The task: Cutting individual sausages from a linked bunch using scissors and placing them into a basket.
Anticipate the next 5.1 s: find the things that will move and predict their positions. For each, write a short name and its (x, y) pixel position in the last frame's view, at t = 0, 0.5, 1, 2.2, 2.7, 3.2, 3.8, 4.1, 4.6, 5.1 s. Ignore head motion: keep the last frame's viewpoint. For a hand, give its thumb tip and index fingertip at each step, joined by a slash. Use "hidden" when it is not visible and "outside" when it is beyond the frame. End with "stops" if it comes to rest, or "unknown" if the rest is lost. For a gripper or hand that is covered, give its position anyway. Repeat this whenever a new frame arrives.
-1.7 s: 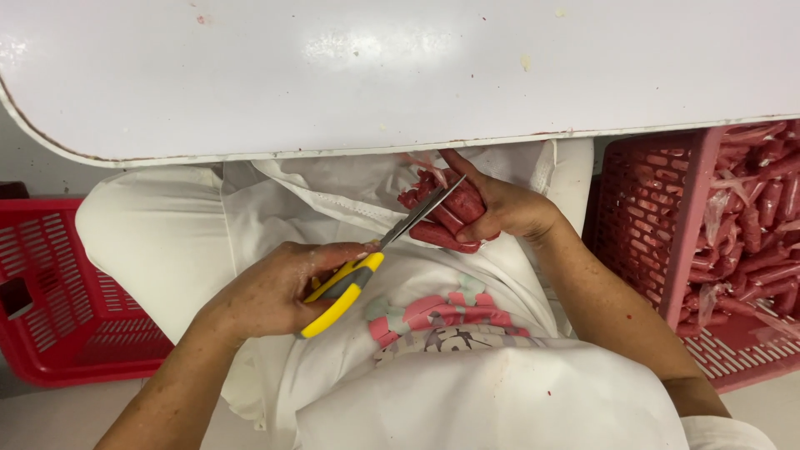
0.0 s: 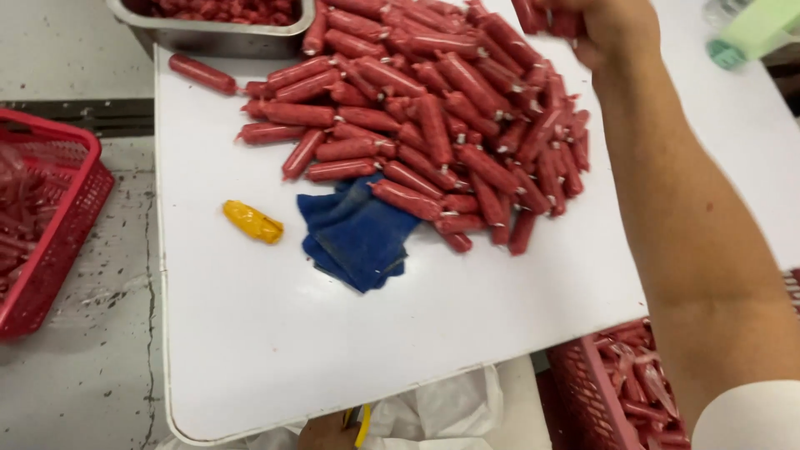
yellow and grey scissors: (364, 423) hidden hidden hidden hidden (382, 335) (379, 305) stops
red sausage with loose casing: hidden hidden hidden (690, 414) hidden hidden (558, 288) (554, 287) (484, 346) (529, 447)

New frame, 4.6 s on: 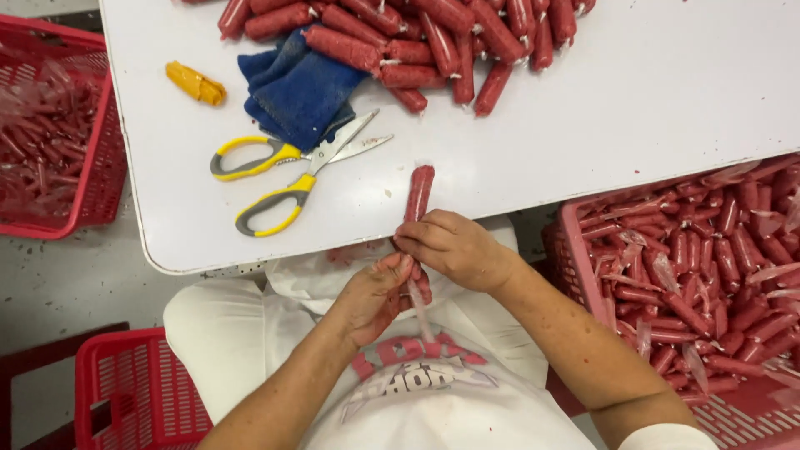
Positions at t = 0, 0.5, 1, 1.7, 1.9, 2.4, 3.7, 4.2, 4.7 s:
red sausage with loose casing: (418, 212) (415, 287) (413, 220) (441, 282) (434, 287) (420, 298) (378, 190) hidden hidden
left hand: (412, 259)/(417, 273) (423, 251)/(428, 258) (438, 229)/(440, 243) (383, 315)/(382, 332) (263, 292)/(307, 265) (352, 269)/(366, 276) (389, 228)/(365, 209) (347, 226)/(348, 221) (340, 221)/(351, 236)
right hand: (413, 250)/(401, 242) (459, 266)/(465, 265) (458, 211)/(466, 204) (455, 268)/(452, 288) (433, 223)/(421, 233) (424, 294)/(419, 300) (374, 203)/(379, 181) (368, 202)/(354, 186) (390, 264)/(377, 238)

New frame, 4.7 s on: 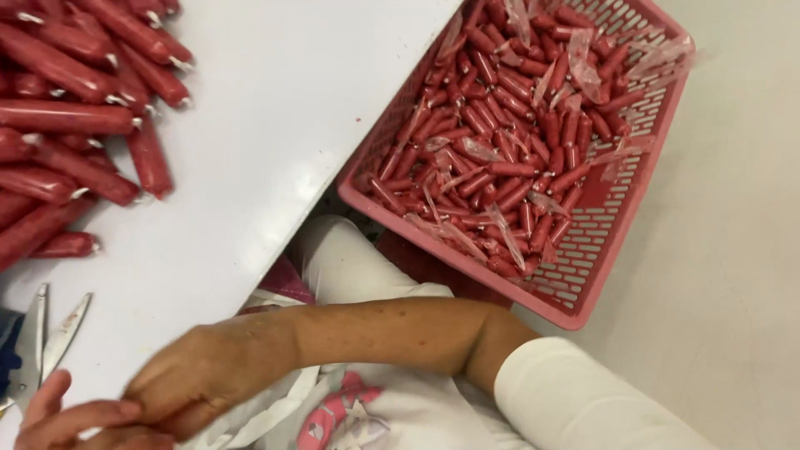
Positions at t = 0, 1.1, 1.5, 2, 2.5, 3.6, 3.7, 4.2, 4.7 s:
bunch of red sausages: hidden (510, 167) (580, 121) (502, 155) (534, 103) (463, 125) (460, 151) (335, 298) (271, 419)
left hand: (122, 411)/(145, 415) (239, 335)/(243, 312) (253, 347)/(257, 322) (253, 352)/(256, 325) (222, 412)/(229, 381) (273, 380)/(276, 349) (279, 370)/(282, 342) (277, 445)/(163, 441) outside/(238, 429)
right hand: (171, 440)/(141, 424) (518, 177)/(508, 162) (564, 138)/(588, 121) (508, 181)/(503, 147) (517, 120)/(537, 113) (480, 147)/(434, 75) (475, 166)/(442, 129) (340, 310)/(295, 267) (290, 443)/(265, 425)

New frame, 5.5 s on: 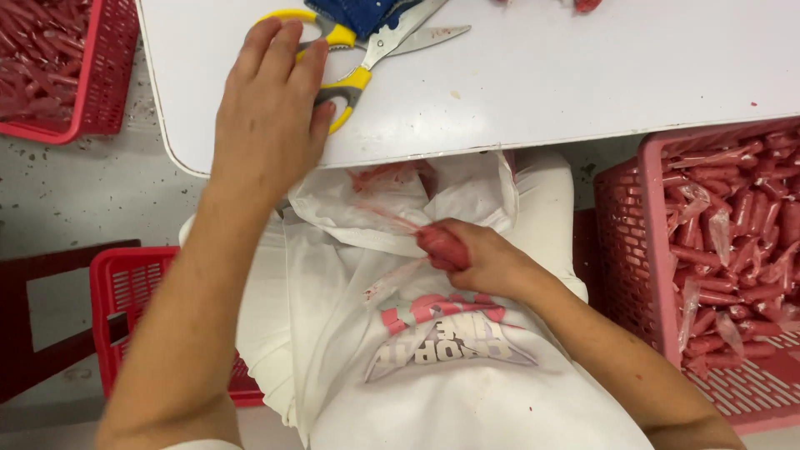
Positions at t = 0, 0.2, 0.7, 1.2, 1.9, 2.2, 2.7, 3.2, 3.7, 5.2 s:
yellow and grey scissors: (360, 63) (363, 66) (368, 297) (370, 260) (375, 253) (357, 259) (367, 243) (373, 239) (378, 254) (365, 231)
bunch of red sausages: (442, 246) (420, 199) (437, 190) (432, 204) (431, 208) (442, 198) (439, 193) (435, 198) (439, 202) hidden
left hand: (329, 105)/(318, 45) (331, 104)/(340, 39) (340, 338)/(362, 276) (362, 302)/(371, 255) (366, 285)/(378, 246) (348, 294)/(362, 249) (361, 271)/(370, 234) (370, 267)/(378, 230) (366, 282)/(379, 242) (367, 239)/(367, 213)
right hand: (461, 279)/(429, 235) (428, 233)/(417, 188) (436, 223)/(431, 181) (444, 221)/(432, 183) (444, 222)/(425, 188) (456, 219)/(442, 183) (443, 223)/(437, 188) (437, 227)/(434, 192) (428, 222)/(429, 198) outside

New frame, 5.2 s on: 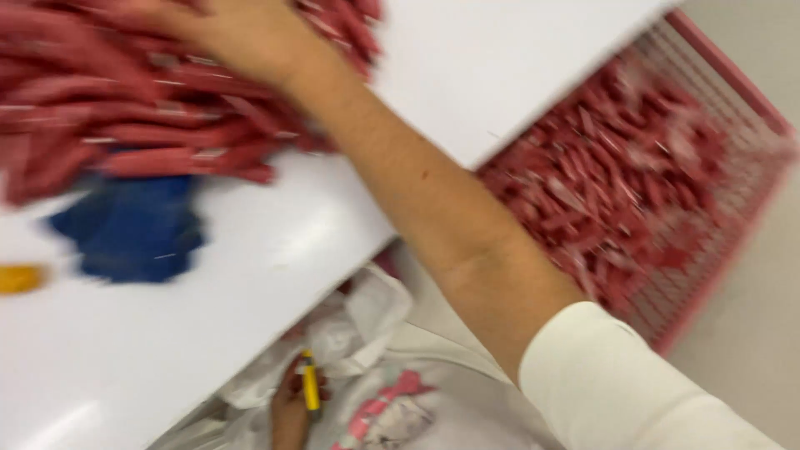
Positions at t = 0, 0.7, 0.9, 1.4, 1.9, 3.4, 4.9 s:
yellow and grey scissors: (309, 373) (304, 342) (308, 339) (305, 338) (304, 337) (310, 340) (272, 363)
bunch of red sausages: hidden hidden hidden (636, 220) (703, 226) (599, 218) (686, 240)
left hand: (313, 379)/(301, 355) (318, 346)/(301, 333) (317, 348)/(307, 333) (312, 344)/(306, 334) (312, 345)/(306, 333) (318, 348)/(311, 339) (284, 378)/(269, 360)
right hand: (116, 2)/(137, 20) (671, 215)/(681, 231) (627, 209)/(647, 239) (610, 227)/(623, 237) (677, 232)/(692, 231) (624, 254)/(585, 215) (687, 268)/(663, 222)

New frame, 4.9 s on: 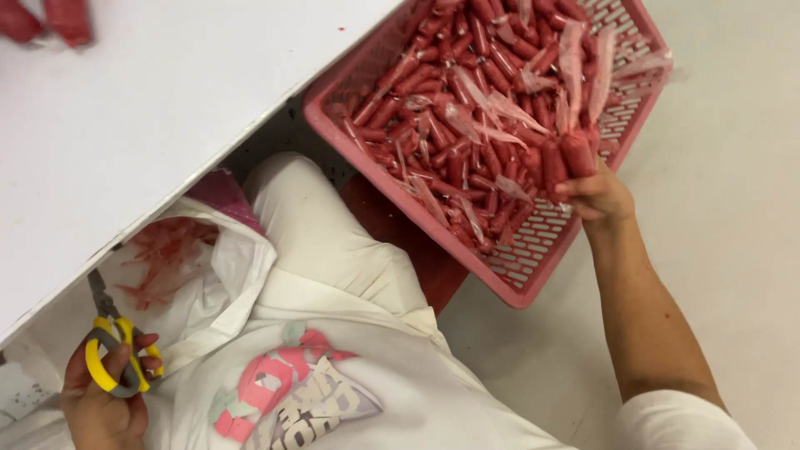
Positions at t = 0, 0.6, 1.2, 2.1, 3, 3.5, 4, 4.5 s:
yellow and grey scissors: (110, 331) outside outside outside (151, 391) (151, 410) (150, 402) (141, 414)
bunch of red sausages: (562, 162) (241, 287) (239, 325) (246, 270) (237, 300) (207, 307) (194, 315) (169, 336)
left hand: (128, 347)/(107, 328) outside outside outside/(117, 440) (155, 440)/(154, 379) outside/(153, 393) outside/(154, 387) outside/(143, 400)
right hand: (561, 190)/(544, 145) (256, 311)/(226, 278) (253, 363)/(212, 343) (260, 291)/(239, 264) (268, 313)/(229, 298) (231, 319)/(198, 308) (221, 332)/(193, 317) (192, 361)/(165, 340)

